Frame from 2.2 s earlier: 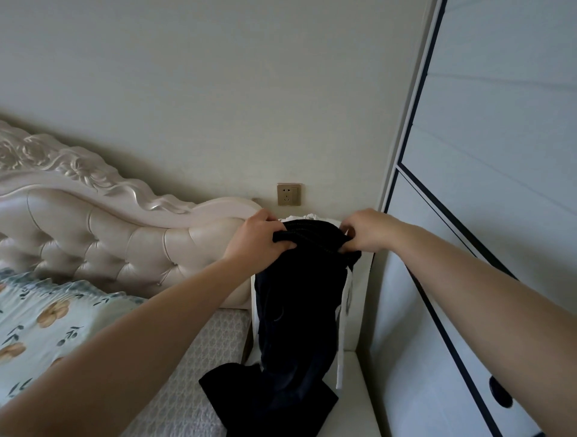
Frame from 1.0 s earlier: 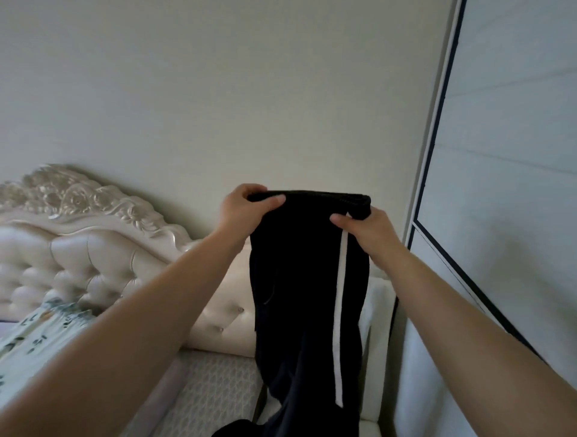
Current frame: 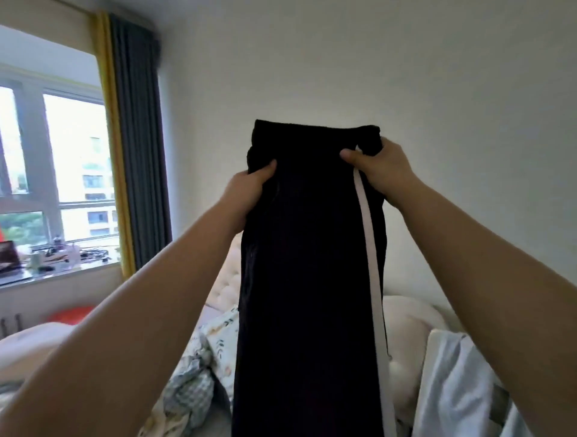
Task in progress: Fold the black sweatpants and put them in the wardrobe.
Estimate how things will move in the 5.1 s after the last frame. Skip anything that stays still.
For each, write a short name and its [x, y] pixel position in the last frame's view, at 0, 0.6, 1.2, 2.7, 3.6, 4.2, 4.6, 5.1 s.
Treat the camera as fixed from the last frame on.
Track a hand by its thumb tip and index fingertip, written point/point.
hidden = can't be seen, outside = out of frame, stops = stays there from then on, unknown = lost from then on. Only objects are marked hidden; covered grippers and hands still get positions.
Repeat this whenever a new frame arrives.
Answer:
black sweatpants with white drawstring: [311, 288] outside [164, 425] outside outside outside outside outside
left hand: [279, 161]/[279, 174] [177, 366]/[172, 358] [116, 342]/[85, 356] outside outside outside outside outside
right hand: [338, 150]/[349, 143] [219, 356]/[222, 344] [168, 320]/[180, 307] outside outside outside outside outside

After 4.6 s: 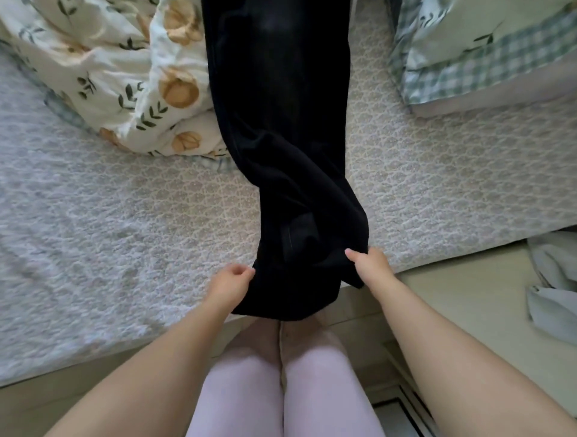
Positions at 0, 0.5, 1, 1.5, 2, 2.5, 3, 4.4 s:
black sweatpants with white drawstring: [287, 149] [291, 159] [288, 192] [287, 199] [274, 208] [273, 166] [273, 146] hidden
left hand: [251, 270]/[254, 278] [276, 241]/[275, 243] [259, 290]/[254, 285] [267, 296]/[267, 290] [252, 324]/[255, 325] [237, 317]/[248, 318] [256, 334]/[251, 328] unknown
right hand: [347, 249]/[350, 251] [353, 269]/[346, 252] [335, 298]/[339, 294] [326, 298]/[326, 290] [358, 297]/[334, 300] [403, 281]/[384, 275] [345, 310]/[347, 312] unknown

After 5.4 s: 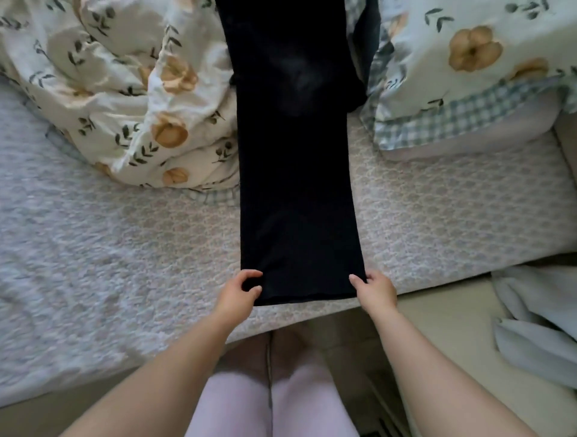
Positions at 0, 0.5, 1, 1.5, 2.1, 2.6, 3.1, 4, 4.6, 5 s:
black sweatpants with white drawstring: [294, 144] [298, 191] [299, 200] [298, 191] [298, 201] [296, 186] [297, 191] [298, 195] [296, 186] [305, 204]
left hand: [257, 285]/[261, 273] [263, 259]/[261, 258] [292, 302]/[286, 269] [271, 282]/[283, 264] [274, 350]/[273, 349] [265, 242]/[250, 235] [258, 285]/[259, 280] [280, 296]/[269, 253] [264, 286]/[278, 259] [273, 347]/[281, 346]
right hand: [352, 274]/[356, 276] [350, 258]/[360, 260] [315, 301]/[316, 270] [354, 277]/[334, 256] [359, 337]/[339, 338] [338, 243]/[341, 241] [350, 252]/[356, 256] [322, 270]/[337, 236] [349, 275]/[323, 250] [368, 339]/[340, 326]

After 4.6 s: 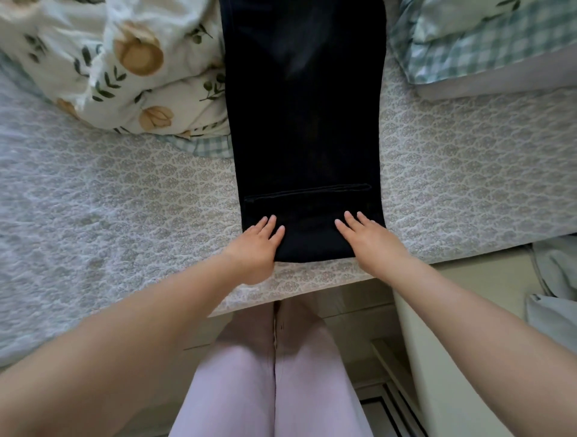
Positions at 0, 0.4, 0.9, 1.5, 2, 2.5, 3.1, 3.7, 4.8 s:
black sweatpants with white drawstring: [305, 131] [316, 152] [316, 129] [313, 129] outside outside [343, 117] [343, 141] [335, 92]
left hand: [264, 252]/[282, 220] [274, 321]/[283, 318] [272, 213]/[266, 199] [273, 226]/[246, 226] unknown
right hand: [365, 242]/[336, 211] [386, 316]/[352, 299] [377, 205]/[377, 187] [367, 216]/[395, 212] outside unknown

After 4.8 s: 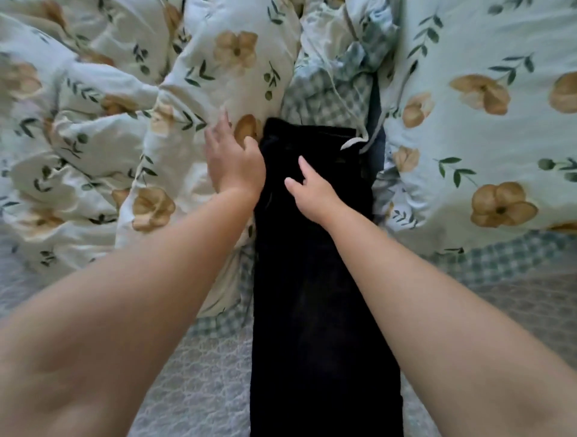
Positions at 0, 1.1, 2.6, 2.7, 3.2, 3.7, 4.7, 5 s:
black sweatpants with white drawstring: [316, 288] [323, 325] [323, 321] [325, 319] [326, 358] [323, 325] stops
left hand: [245, 136]/[222, 106] [297, 409]/[298, 372] [284, 425]/[287, 404] [285, 427]/[290, 402] outside [287, 400]/[261, 357] outside/[298, 396] [277, 425]/[296, 387]
right hand: [284, 174]/[299, 154] [360, 413]/[358, 372] outside/[365, 409] outside/[362, 398] outside [380, 396]/[396, 369] outside/[358, 400] [378, 425]/[354, 388]

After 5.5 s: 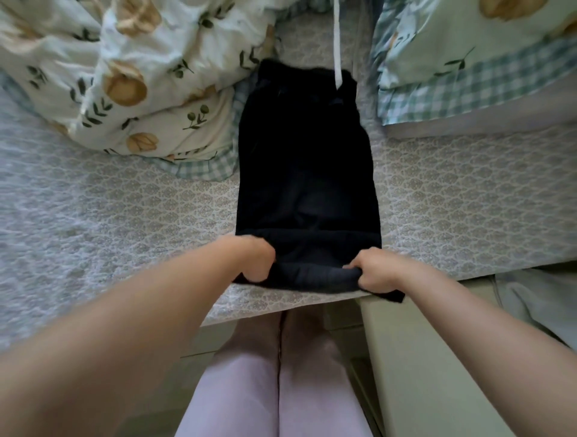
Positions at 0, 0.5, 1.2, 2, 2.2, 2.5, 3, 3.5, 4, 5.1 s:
black sweatpants with white drawstring: [307, 185] [305, 214] [307, 210] [314, 206] [310, 204] [301, 216] [297, 217] [303, 213] [305, 210] [298, 200]
left hand: [256, 269]/[256, 273] [250, 213]/[258, 199] [299, 168]/[300, 158] [353, 70]/[365, 66] [358, 30]/[368, 27] [307, 124]/[315, 116] [276, 170]/[280, 161] [279, 244]/[279, 213] [269, 260]/[282, 229] [290, 224]/[282, 189]
right hand: [362, 275]/[342, 275] [362, 208]/[353, 194] [361, 154]/[356, 152] [345, 102]/[340, 116] [331, 103]/[328, 120] [283, 164]/[275, 167] [310, 194]/[304, 183] [307, 264]/[312, 231] [343, 276]/[320, 240] [321, 211]/[331, 184]

